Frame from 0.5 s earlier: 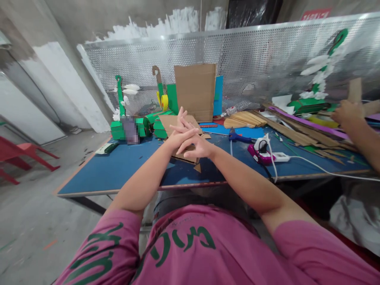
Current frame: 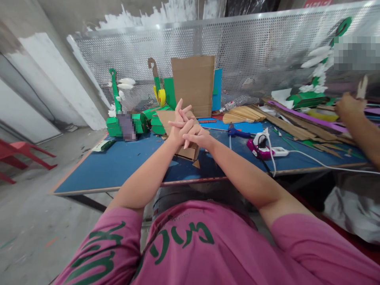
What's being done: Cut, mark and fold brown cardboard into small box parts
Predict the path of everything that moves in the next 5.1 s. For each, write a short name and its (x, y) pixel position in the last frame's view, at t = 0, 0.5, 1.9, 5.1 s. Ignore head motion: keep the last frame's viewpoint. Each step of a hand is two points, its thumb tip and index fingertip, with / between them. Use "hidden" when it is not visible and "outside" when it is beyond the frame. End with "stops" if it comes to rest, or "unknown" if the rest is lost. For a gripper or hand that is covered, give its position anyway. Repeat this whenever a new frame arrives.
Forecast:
left hand: (193, 116)/(184, 98) (195, 122)/(189, 113) (199, 130)/(201, 127) unknown
right hand: (182, 138)/(184, 148) (185, 137)/(185, 144) (223, 103)/(204, 106) (208, 109)/(198, 121)

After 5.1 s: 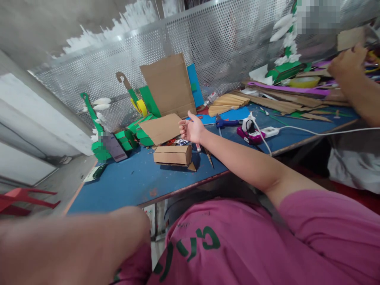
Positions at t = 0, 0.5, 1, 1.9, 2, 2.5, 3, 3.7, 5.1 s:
flat brown cardboard sheet: (162, 128) (162, 128) (162, 128) (162, 128) (162, 128) (162, 128) (162, 128) (162, 128) (160, 114)
pink pen: (198, 146) (198, 146) (198, 144) (197, 140) (195, 138) (187, 132) (180, 131) (181, 129) (180, 123)
right hand: (188, 109)/(182, 123) (193, 144)/(193, 139) (197, 143)/(193, 140) (189, 140)/(189, 140) (187, 137)/(187, 138) (183, 129)/(183, 130) (182, 135)/(184, 138) (181, 130)/(183, 137) (177, 129)/(181, 130)

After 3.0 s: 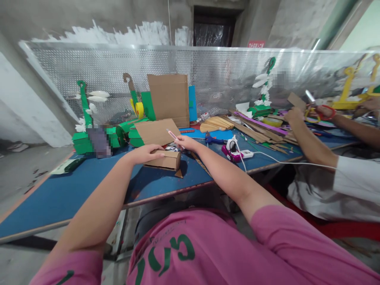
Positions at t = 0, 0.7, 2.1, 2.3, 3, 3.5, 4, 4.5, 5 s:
flat brown cardboard sheet: (157, 131) (157, 131) (162, 120) (165, 119) (167, 121) (165, 118) stops
pink pen: (175, 138) (175, 137) (176, 132) (177, 129) (179, 128) stops
left hand: (165, 155)/(166, 151) (163, 157)/(164, 149) (157, 138)/(150, 141) (159, 138)/(150, 142) (158, 138)/(154, 142) (160, 140)/(154, 145) (161, 141)/(154, 146) (160, 141)/(152, 146) (158, 138)/(156, 143)
right hand: (174, 143)/(175, 145) (175, 137)/(175, 144) (172, 135)/(175, 138) (172, 135)/(177, 138) (174, 133)/(180, 136) stops

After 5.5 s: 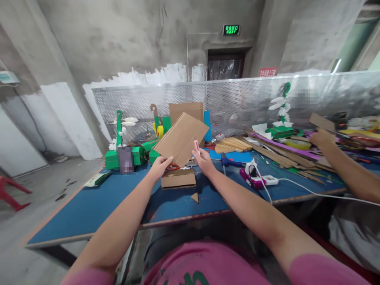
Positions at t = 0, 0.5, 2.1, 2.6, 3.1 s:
flat brown cardboard sheet: (181, 139) (184, 138) (190, 141) (189, 142) (178, 150)
pink pen: (197, 148) (202, 143) (207, 144) (206, 145) (196, 148)
left hand: (174, 157)/(172, 167) (170, 154)/(173, 164) (165, 153)/(165, 155) unknown
right hand: (193, 151)/(196, 156) (196, 148)/(199, 153) (199, 145)/(205, 151) (198, 145)/(203, 152) (190, 152)/(196, 156)

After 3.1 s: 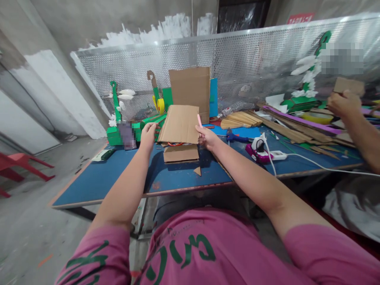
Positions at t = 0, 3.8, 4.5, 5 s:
flat brown cardboard sheet: (180, 124) (194, 120) (187, 124) (188, 123)
pink pen: (199, 122) (212, 122) (206, 120) (208, 120)
left hand: (157, 125)/(158, 125) (179, 156)/(184, 146) (180, 151)/(183, 145) (162, 135)/(152, 126)
right hand: (194, 126)/(200, 132) (207, 121)/(209, 127) (201, 123)/(198, 122) (204, 123)/(202, 123)

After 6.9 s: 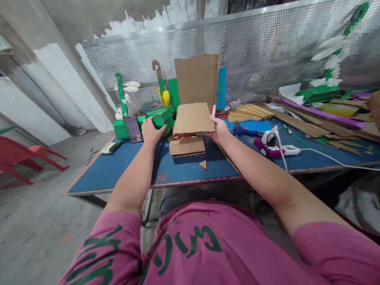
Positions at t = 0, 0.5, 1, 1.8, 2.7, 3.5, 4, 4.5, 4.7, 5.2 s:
flat brown cardboard sheet: (194, 119) (192, 120) (192, 118) (193, 115) (197, 112) (196, 114) (196, 116) (194, 118) (194, 119) (197, 115)
folded brown cardboard tube: (187, 146) (187, 146) (187, 146) (189, 145) (188, 142) (197, 150) (198, 151) (198, 154) (197, 153) (190, 148)
left hand: (167, 127)/(155, 118) (165, 130)/(156, 119) (171, 126)/(169, 132) (182, 147)/(186, 132) (180, 132)/(185, 142) (189, 140)/(193, 140) (190, 148)/(193, 144) (195, 155)/(200, 142) (195, 153)/(201, 140) (191, 145)/(186, 133)

